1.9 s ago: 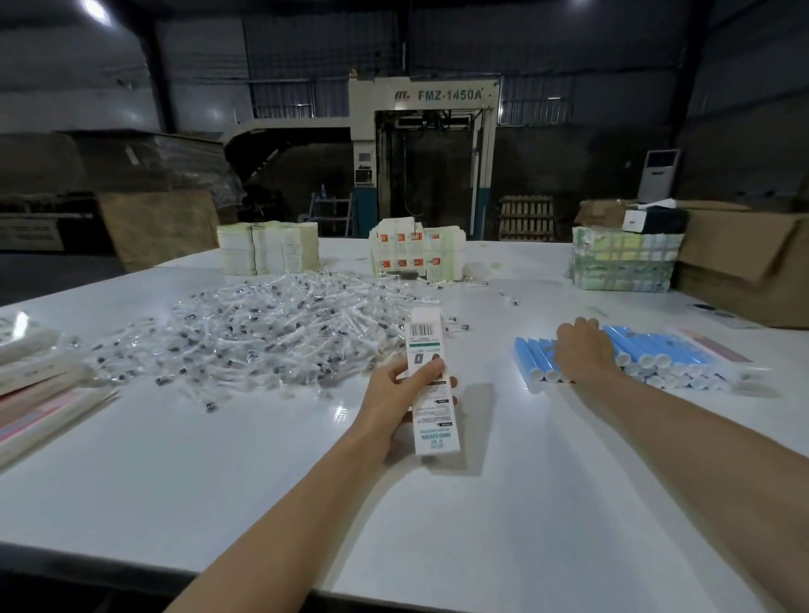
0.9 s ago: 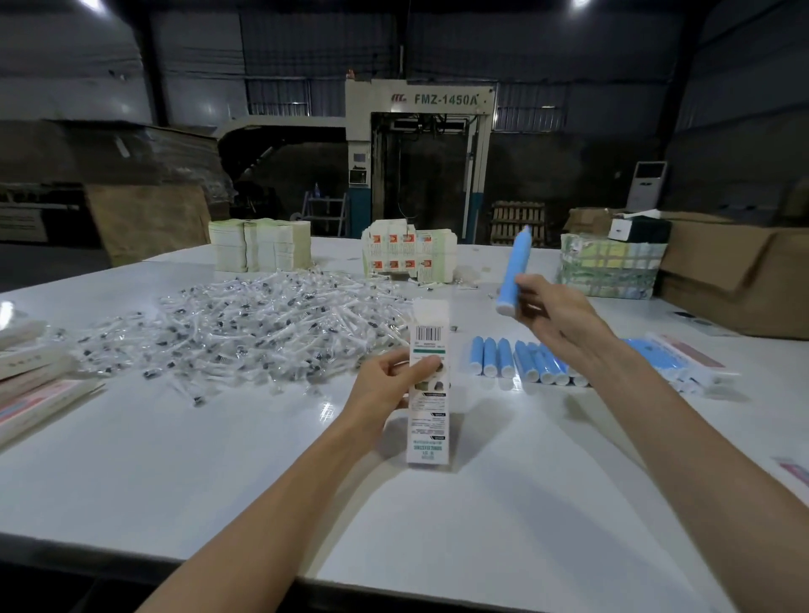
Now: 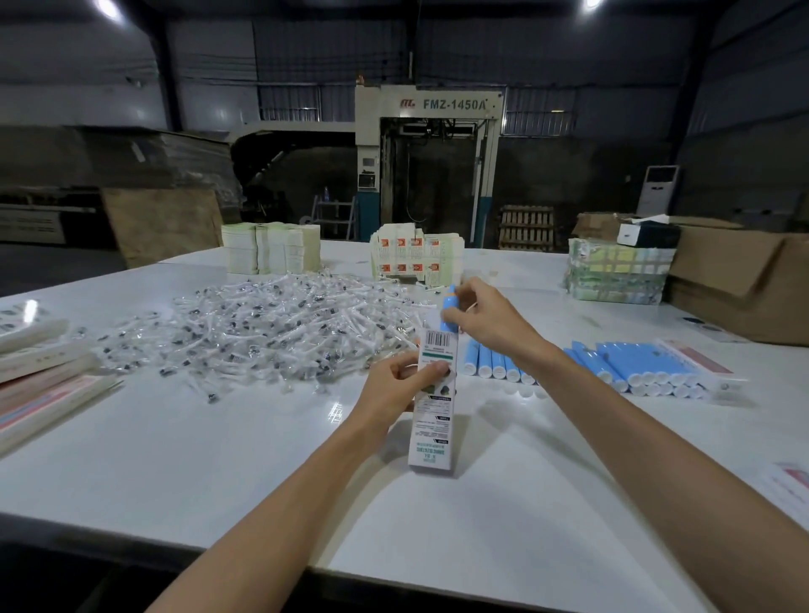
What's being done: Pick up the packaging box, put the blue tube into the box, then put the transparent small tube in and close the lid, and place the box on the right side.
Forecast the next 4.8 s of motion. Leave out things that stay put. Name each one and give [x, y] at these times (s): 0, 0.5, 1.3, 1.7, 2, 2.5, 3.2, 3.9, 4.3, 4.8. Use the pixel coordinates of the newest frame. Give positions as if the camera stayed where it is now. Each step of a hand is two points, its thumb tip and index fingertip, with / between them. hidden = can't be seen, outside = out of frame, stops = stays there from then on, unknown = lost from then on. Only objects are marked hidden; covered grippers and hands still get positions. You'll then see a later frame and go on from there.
white carton with barcode and green print: [435, 398] [442, 412] [448, 428] [446, 403] [445, 400] [446, 401] [443, 398] [447, 417] [453, 430] [455, 422]
small tube in transparent wrapper: hidden hidden [368, 291] [505, 285] [474, 290] [442, 316] hidden hidden hidden hidden
left hand: [445, 364]/[444, 357] [453, 376]/[455, 383] [455, 388]/[455, 399] [453, 368]/[449, 361] [455, 371]/[454, 361] [455, 369]/[452, 360] [456, 365]/[427, 321] [463, 379]/[453, 346] [471, 391]/[465, 353] [469, 385]/[458, 347]
right hand: [443, 310]/[451, 304] [421, 304]/[416, 293] [377, 304]/[378, 301] [502, 285]/[517, 253] [473, 291]/[486, 268] [434, 324]/[442, 308] [455, 357]/[463, 332] [467, 354]/[460, 352] [481, 350]/[478, 344] [488, 332]/[473, 343]

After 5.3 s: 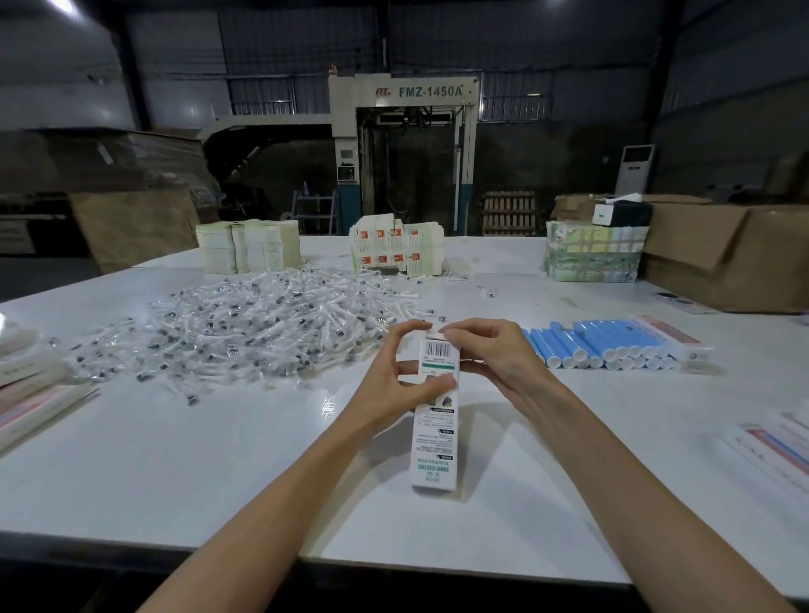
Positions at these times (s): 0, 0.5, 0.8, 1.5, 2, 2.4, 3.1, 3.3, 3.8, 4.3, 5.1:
white carton with barcode and green print: [437, 411] [442, 424] [433, 403] [442, 405] [436, 406] [439, 413] [530, 413] [609, 400] outside outside outside
left hand: [451, 377]/[426, 326] [460, 390]/[446, 344] [447, 363]/[427, 324] [441, 354]/[433, 319] [437, 350]/[430, 325] [439, 355]/[434, 334] [504, 365]/[495, 340] [492, 404]/[490, 368] [475, 413]/[492, 407] [474, 421]/[492, 425] [470, 413]/[485, 415]
right hand: [447, 334]/[439, 335] [453, 352]/[454, 357] [449, 336]/[436, 329] [457, 325]/[446, 325] [446, 339]/[440, 328] [450, 346]/[442, 336] [527, 360]/[499, 366] [594, 358]/[579, 366] outside outside [795, 368]/outside

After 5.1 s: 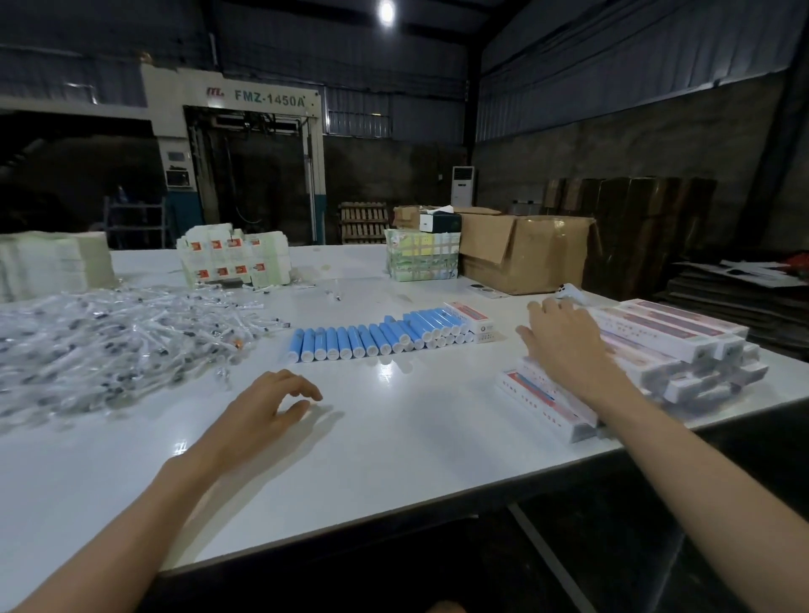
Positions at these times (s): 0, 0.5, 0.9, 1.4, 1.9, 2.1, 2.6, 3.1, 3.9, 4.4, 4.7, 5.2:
white carton with barcode and green print: hidden outside outside outside outside outside [174, 369] [184, 373] [188, 381] [192, 381] [193, 383] [146, 386]
blue tube: hidden hidden [294, 346] [294, 346] [294, 346] [294, 346] [294, 346] [293, 352] [272, 279] [239, 283] [235, 305] hidden
left hand: [305, 403]/[317, 402] [249, 417]/[259, 416] outside unknown
right hand: [520, 324]/[533, 313] [275, 355]/[286, 377] [270, 371]/[274, 391] [265, 370]/[270, 390] [262, 373]/[267, 392] [265, 369]/[267, 390] [288, 346]/[287, 334] [293, 371]/[295, 385] [268, 268]/[298, 238] [228, 279]/[232, 242] [222, 307]/[227, 293] [213, 299]/[202, 298]

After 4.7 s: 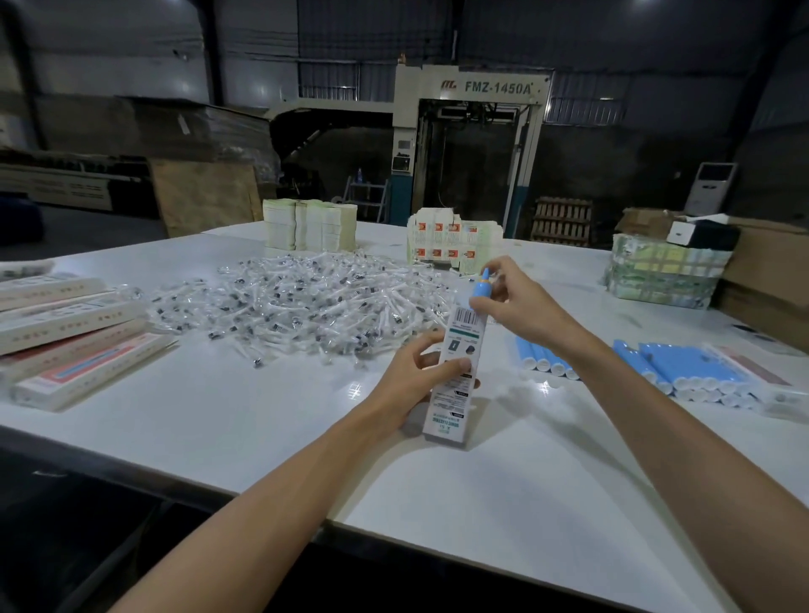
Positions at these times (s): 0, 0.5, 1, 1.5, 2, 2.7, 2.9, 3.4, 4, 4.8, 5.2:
white carton with barcode and green print: [458, 372] [410, 357] [404, 351] [457, 361] [517, 366] [515, 368] [517, 369] [519, 369] [517, 368] [525, 387] [525, 394]
small tube in transparent wrapper: hidden hidden hidden [524, 323] [572, 288] [524, 289] [526, 290] [518, 300] hidden hidden hidden
left hand: [468, 361]/[461, 337] [417, 345]/[411, 336] [407, 340]/[404, 334] [465, 353]/[454, 335] [524, 361]/[510, 337] [526, 360]/[509, 338] [528, 360]/[512, 337] [529, 360]/[513, 337] [526, 360]/[508, 334] [528, 354]/[516, 312] [532, 361]/[527, 325]
right hand: [473, 295]/[480, 282] [457, 284]/[447, 280] [410, 333]/[411, 311] [525, 319]/[540, 297] [579, 280]/[591, 265] [527, 287]/[531, 276] [528, 284]/[533, 276] [520, 294]/[519, 295] [518, 339]/[535, 305] [526, 348]/[525, 329] [547, 328]/[542, 328]

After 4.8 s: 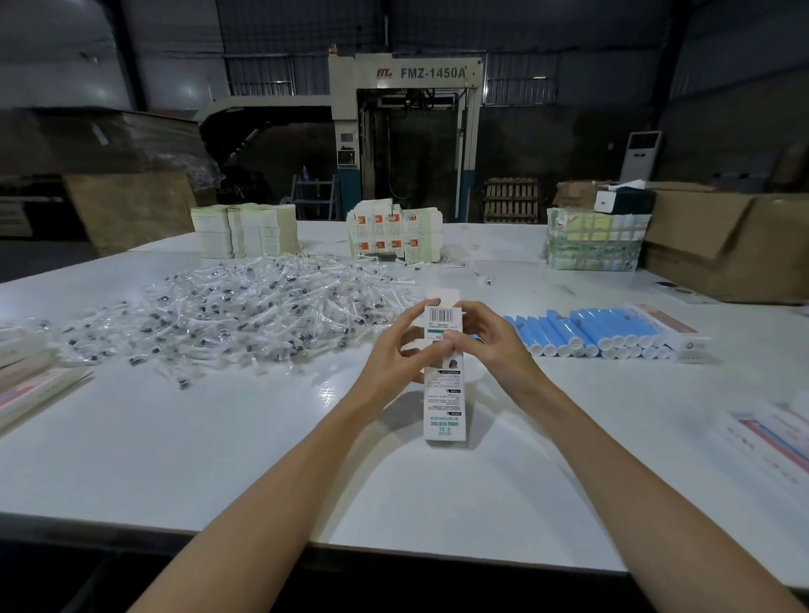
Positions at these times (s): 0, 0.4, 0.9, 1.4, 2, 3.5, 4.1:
white carton with barcode and green print: [444, 372] [445, 378] [446, 391] [446, 385] [444, 391] [477, 384] [788, 478]
left hand: [449, 338]/[436, 298] [453, 344]/[446, 310] [457, 350]/[453, 316] [459, 349]/[442, 314] [461, 357]/[438, 309] [457, 347]/[433, 322] [438, 367]/[447, 344]
right hand: [448, 332]/[447, 313] [465, 309]/[463, 310] [472, 315]/[472, 316] [470, 302]/[469, 311] [465, 327]/[459, 324] [469, 335]/[451, 351] [688, 428]/[719, 415]

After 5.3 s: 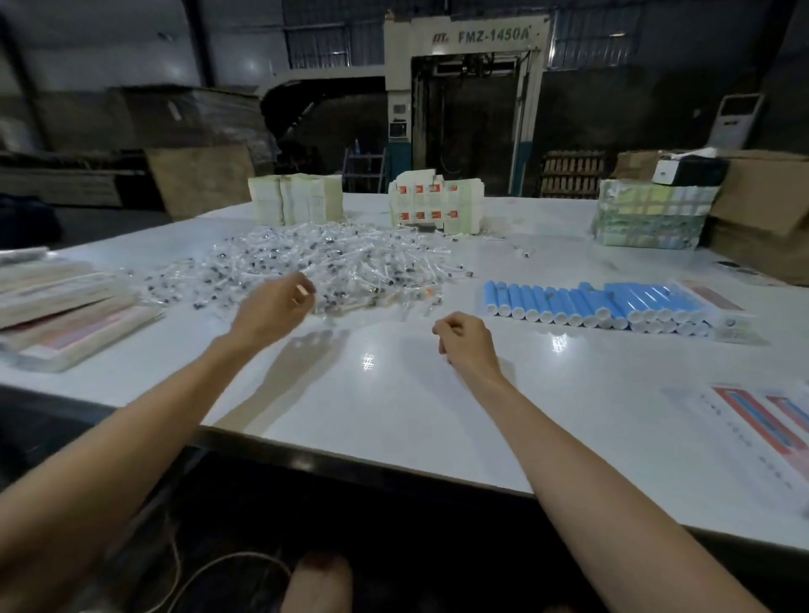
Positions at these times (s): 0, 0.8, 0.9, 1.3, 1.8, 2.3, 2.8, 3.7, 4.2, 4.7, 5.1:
white carton with pink and blue panel: [91, 336] [134, 326] [167, 321] [354, 283] [412, 286] [415, 286] [397, 294] [398, 308] [398, 302] [390, 297] [387, 299]
blue tube: hidden hidden hidden hidden hidden hidden [498, 293] [508, 299] [512, 280] [481, 217] [457, 241]
left hand: [312, 298]/[312, 294] [150, 329]/[134, 332] [184, 320]/[165, 313] [367, 280]/[371, 283] [442, 284]/[438, 287] [468, 305]/[441, 282] [433, 289]/[434, 291] [441, 300]/[439, 302] [445, 295]/[440, 291] [442, 286]/[440, 281] [443, 287]/[443, 283]
right hand: [441, 328]/[435, 337] [421, 337]/[417, 346] [422, 336]/[418, 346] [424, 336]/[422, 346] [490, 296]/[481, 305] [452, 279]/[459, 269] [490, 291]/[493, 280] [513, 332]/[508, 316] [506, 278]/[514, 291] [470, 219]/[497, 200] [451, 241]/[460, 247]

